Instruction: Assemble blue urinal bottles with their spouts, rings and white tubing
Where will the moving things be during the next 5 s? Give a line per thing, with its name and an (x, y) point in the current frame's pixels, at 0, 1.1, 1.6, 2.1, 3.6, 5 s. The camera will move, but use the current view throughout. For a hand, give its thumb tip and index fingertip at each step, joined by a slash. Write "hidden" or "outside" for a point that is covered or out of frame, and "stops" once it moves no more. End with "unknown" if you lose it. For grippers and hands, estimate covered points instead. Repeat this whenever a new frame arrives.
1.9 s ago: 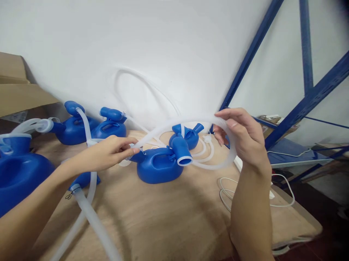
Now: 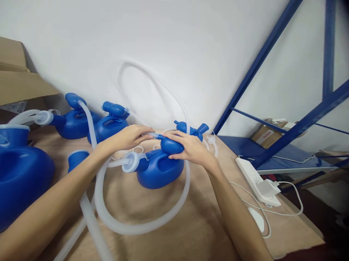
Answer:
white tubing with cap: (136, 229) (85, 223) (80, 227) (49, 209) (55, 214) (72, 212)
left hand: (155, 136)/(158, 135) (161, 142)/(160, 141) (160, 138)/(150, 148) (155, 145)/(147, 137) (160, 137)/(159, 137) (158, 147)/(155, 144)
right hand: (170, 154)/(161, 133) (171, 153)/(165, 135) (171, 154)/(162, 137) (170, 158)/(165, 136) (169, 159)/(164, 136) (175, 156)/(160, 141)

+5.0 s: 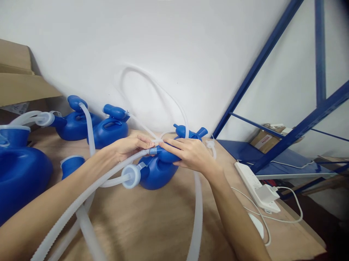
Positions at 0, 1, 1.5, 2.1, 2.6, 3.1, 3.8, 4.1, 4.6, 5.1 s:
white tubing with cap: (68, 214) (57, 210) (64, 213) (65, 211) (59, 204) (56, 206) (63, 210) (61, 212) (59, 215) (58, 216)
left hand: (156, 150)/(154, 147) (159, 145)/(149, 151) (160, 147)/(154, 153) (159, 142)/(151, 149) (156, 146)/(144, 152) (152, 146)/(148, 151) (154, 147)/(152, 153) (153, 147)/(148, 155) (155, 148)/(152, 154) (153, 147)/(151, 153)

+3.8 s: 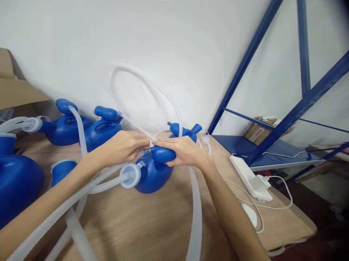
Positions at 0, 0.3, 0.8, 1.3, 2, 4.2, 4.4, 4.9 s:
blue urinal bottle: (153, 173) (153, 172) (153, 173) (153, 173) (153, 173) (233, 125) (227, 137) (219, 144)
white tubing with cap: (52, 216) (49, 218) (47, 222) (45, 222) (45, 221) (225, 122) (268, 126) (259, 126)
left hand: (146, 146)/(145, 152) (145, 147)/(141, 154) (148, 147)/(145, 153) (146, 146)/(144, 153) (150, 148)/(148, 149) (110, 103)/(116, 106) (123, 119)/(124, 115) (135, 138)/(136, 134)
right hand: (165, 161)/(153, 143) (166, 161)/(152, 144) (167, 162)/(153, 143) (167, 162)/(153, 143) (165, 161)/(153, 142) (240, 123)/(245, 120) (226, 130)/(237, 127) (223, 137)/(228, 135)

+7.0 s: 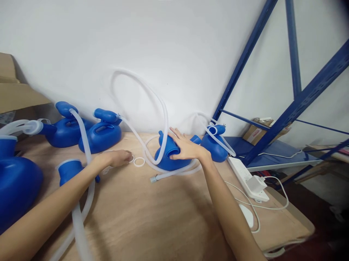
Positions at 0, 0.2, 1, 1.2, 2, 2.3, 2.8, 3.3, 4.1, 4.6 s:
blue urinal bottle: (173, 155) (173, 155) (175, 166) (174, 166) (172, 168) (172, 167) (172, 168) (172, 168) (173, 165) (163, 158)
white plastic ring: hidden (133, 155) (166, 162) (164, 157) (159, 150) (159, 150) (158, 150) (158, 148) (162, 157) (169, 162)
right hand: (169, 159)/(165, 133) (169, 158)/(164, 132) (162, 151)/(162, 133) (163, 150)/(161, 134) (159, 157)/(160, 134) (159, 156)/(160, 134) (158, 155)/(160, 134) (159, 155)/(160, 134) (165, 157)/(158, 135) (173, 151)/(151, 142)

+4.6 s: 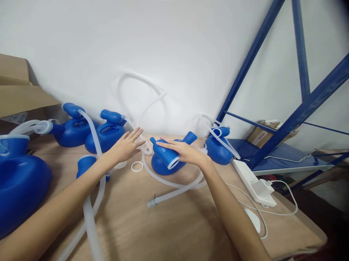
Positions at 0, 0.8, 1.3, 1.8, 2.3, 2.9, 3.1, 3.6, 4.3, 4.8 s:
blue urinal bottle: (168, 159) (170, 159) (177, 165) (186, 173) (192, 142) (182, 167) (179, 168) (176, 165) (174, 168) (173, 166)
white plastic ring: (173, 163) (180, 158) hidden hidden hidden hidden hidden hidden hidden hidden
white plastic ring: (137, 167) (139, 166) (138, 167) (139, 159) (144, 146) (153, 148) (151, 148) (151, 152) (150, 156) (158, 162)
left hand: (139, 147)/(146, 141) (136, 171)/(147, 162) (134, 172)/(146, 159) (138, 162)/(147, 152) (147, 152)/(152, 137) (155, 156)/(161, 138) (153, 156)/(159, 140) (150, 158)/(157, 146) (148, 161)/(158, 149) (153, 162)/(166, 163)
right hand: (177, 152)/(156, 143) (176, 135)/(170, 144) unknown

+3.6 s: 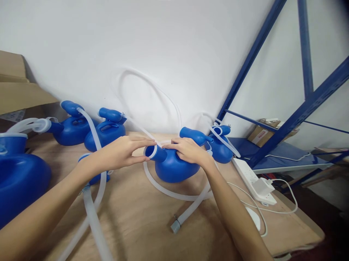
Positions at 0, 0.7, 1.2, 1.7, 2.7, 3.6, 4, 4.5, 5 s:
white plastic ring: (151, 152) (150, 155) (158, 161) (158, 161) (154, 145) hidden hidden (154, 146) (154, 152)
white tubing with cap: (183, 197) (183, 197) (183, 197) (183, 197) (183, 197) (155, 225) (132, 215) (97, 205) (106, 198)
left hand: (150, 157)/(157, 145) (148, 160)/(159, 148) (153, 162)/(166, 162) (155, 165)/(166, 155) (153, 151)/(157, 140) (154, 133)/(159, 129) (158, 150)/(151, 135) (138, 116)/(133, 136) (148, 148)/(147, 139)
right hand: (178, 148)/(162, 147) (176, 154)/(159, 152) (179, 157)/(160, 152) (179, 156)/(162, 150) unknown

